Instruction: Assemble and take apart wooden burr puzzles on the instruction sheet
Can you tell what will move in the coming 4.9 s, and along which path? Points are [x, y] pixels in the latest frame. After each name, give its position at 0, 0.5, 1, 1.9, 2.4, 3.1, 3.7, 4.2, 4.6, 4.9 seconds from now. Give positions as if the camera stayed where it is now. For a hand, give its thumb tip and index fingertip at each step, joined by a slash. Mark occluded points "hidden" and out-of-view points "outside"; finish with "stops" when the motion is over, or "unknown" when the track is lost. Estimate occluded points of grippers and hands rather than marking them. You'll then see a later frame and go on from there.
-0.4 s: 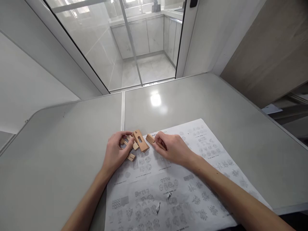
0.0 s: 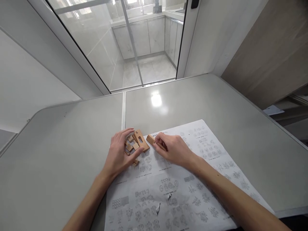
flat wooden puzzle piece with oval slot: [141, 141] [142, 142] [141, 141] [137, 145] [136, 147] [136, 147] [138, 147] [139, 144] stops
flat wooden puzzle piece with oval slot: [156, 142] [153, 141] [155, 133] [152, 149] [152, 152] [152, 150] stops
left hand: [141, 146]/[135, 132] [146, 152]/[139, 133] [147, 150]/[135, 131] [142, 161]/[130, 132] [136, 166]/[137, 134] [136, 168]/[138, 133] [136, 171]/[138, 136] [135, 163]/[139, 131] unknown
right hand: [155, 144]/[160, 147] [156, 141]/[157, 142] [160, 137]/[157, 133] [157, 150]/[152, 150] [157, 153]/[152, 154] [158, 150]/[152, 149] [157, 151]/[152, 149] [158, 150]/[153, 147] stops

